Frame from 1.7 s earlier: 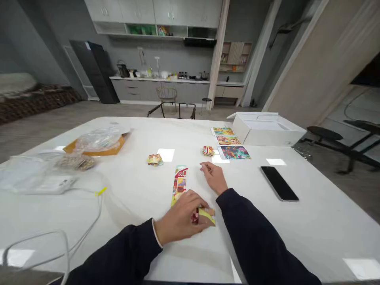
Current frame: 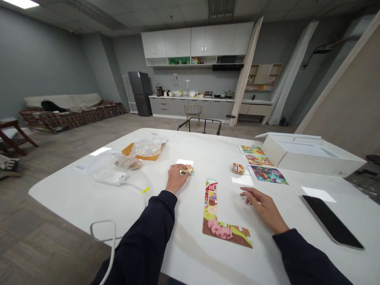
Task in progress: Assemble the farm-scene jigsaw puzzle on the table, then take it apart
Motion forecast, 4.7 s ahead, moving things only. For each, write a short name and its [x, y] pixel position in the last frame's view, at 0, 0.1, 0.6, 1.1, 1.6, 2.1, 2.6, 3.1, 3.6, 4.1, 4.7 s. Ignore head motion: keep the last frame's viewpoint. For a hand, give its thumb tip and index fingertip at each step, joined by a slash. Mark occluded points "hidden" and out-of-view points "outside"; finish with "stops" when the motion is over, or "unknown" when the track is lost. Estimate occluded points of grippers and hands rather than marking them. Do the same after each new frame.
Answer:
fence-end puzzle piece with grass: [188, 169] [188, 169] [248, 229] [256, 241] stops
white fence puzzle piece: hidden hidden hidden hidden hidden [187, 169] [188, 169] [235, 215] [275, 249] [276, 248] [277, 246]
left hand: [188, 172]/[188, 170] [188, 172]/[188, 170] [250, 235]/[250, 225] [262, 252]/[262, 244] [262, 256]/[260, 244] [187, 173]/[186, 167] [186, 173]/[187, 171] [236, 221]/[236, 212] [282, 260]/[285, 251] [284, 259]/[286, 250] [205, 181]/[204, 176]
right hand: [246, 193]/[241, 189] [254, 203]/[249, 198] [263, 198]/[257, 198] [255, 212]/[255, 210] [256, 207]/[255, 209] [255, 207]/[254, 209] [255, 206]/[254, 209] [258, 202]/[256, 205] [259, 202]/[257, 205] [258, 202]/[256, 205] [279, 215]/[275, 215]

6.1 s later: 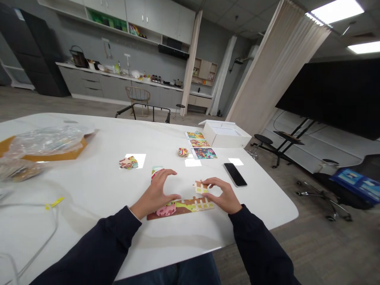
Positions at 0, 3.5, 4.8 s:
fence corner puzzle piece: [201, 188] [217, 203] [217, 203]
brown and yellow edge puzzle piece: hidden [200, 189] [215, 192]
left hand: [179, 196]/[177, 177] [196, 197]/[196, 190] [196, 225]/[201, 219]

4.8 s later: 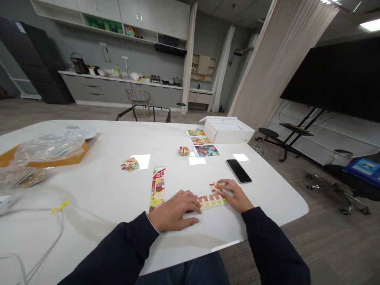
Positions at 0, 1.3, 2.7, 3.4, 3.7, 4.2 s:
cow-patterned puzzle piece: hidden [129, 166] [197, 191] [214, 178] stops
left hand: [199, 223]/[203, 217] [140, 168]/[139, 163] [190, 198]/[189, 188] [191, 209]/[195, 204] stops
right hand: [220, 191]/[215, 186] [223, 185]/[220, 179] [203, 193]/[200, 184] [217, 181]/[215, 176] [216, 181]/[212, 176] [217, 182]/[211, 177]

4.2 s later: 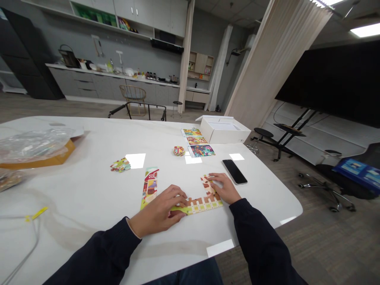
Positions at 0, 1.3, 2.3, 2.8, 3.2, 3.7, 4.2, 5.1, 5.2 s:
lime green foliage puzzle piece: [121, 164] [117, 163] [207, 174] [205, 173] stops
mint sky corner puzzle piece: hidden hidden [121, 164] [121, 164] [121, 164] [121, 164] [125, 166] [165, 173] [173, 177]
left hand: [183, 213]/[188, 209] [117, 164]/[115, 161] [178, 194]/[181, 176] [177, 195]/[183, 181] [177, 194]/[183, 183] [176, 194]/[183, 186] [133, 169]/[133, 162] [163, 180]/[162, 176] [170, 188]/[170, 185]
right hand: [212, 183]/[207, 179] [214, 179]/[213, 175] [208, 180]/[208, 170] [207, 175]/[206, 166] [207, 175]/[205, 170] [208, 175]/[204, 172] [208, 174]/[204, 171] [202, 169]/[201, 163] [186, 178]/[188, 166]

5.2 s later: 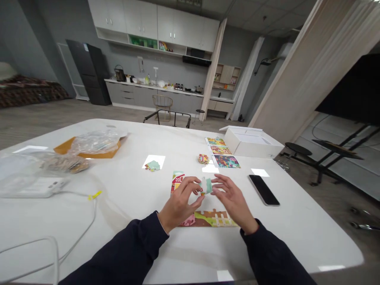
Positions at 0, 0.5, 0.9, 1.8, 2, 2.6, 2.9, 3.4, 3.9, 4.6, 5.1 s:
mint sky corner puzzle piece: [206, 186] [204, 189] [234, 174] [224, 177] stops
mint sky edge puzzle piece: [153, 165] [153, 165] [153, 165] [153, 165] [153, 165] [153, 165] [153, 166] [189, 173] [212, 190] [222, 181] [221, 182]
left hand: [200, 195]/[201, 193] [199, 201]/[207, 192] [199, 202]/[208, 193] [199, 203]/[209, 194] [199, 201]/[207, 193] [174, 176]/[176, 169] [152, 170]/[149, 166] [184, 180]/[182, 173] [206, 208]/[206, 195] [202, 194]/[206, 186] [217, 186]/[220, 183]
right hand: [216, 189]/[217, 177] [203, 198]/[205, 182] [232, 178]/[234, 170] [228, 179]/[225, 172] [229, 178]/[226, 174] [228, 179]/[226, 175] [228, 178]/[226, 175] [225, 176]/[223, 171] [214, 184]/[212, 184] [223, 179]/[222, 177] [223, 179]/[224, 174]

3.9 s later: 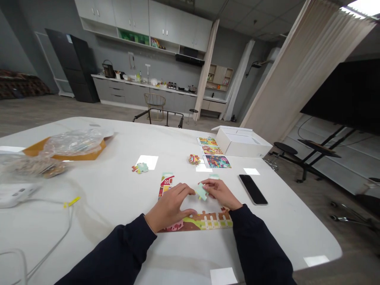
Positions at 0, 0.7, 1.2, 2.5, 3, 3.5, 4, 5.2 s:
mint sky edge puzzle piece: [201, 192] [212, 181] [211, 183] [211, 179] [206, 178] stops
pale green sky puzzle piece: [142, 167] [142, 167] [142, 167] [142, 167] [142, 167] [141, 167] [160, 171] [196, 179]
left hand: [194, 211]/[194, 197] [190, 195]/[195, 187] [207, 187]/[210, 184] [203, 179]/[204, 182] [193, 174]/[196, 167] [140, 172]/[137, 164] [158, 177]/[158, 165] [196, 182]/[199, 177]
right hand: [204, 185]/[202, 185] [213, 179]/[212, 177] [213, 179]/[214, 174] [217, 181]/[214, 176] [217, 180]/[214, 176] [218, 178]/[218, 174] [218, 178]/[217, 174] [212, 181]/[209, 176]

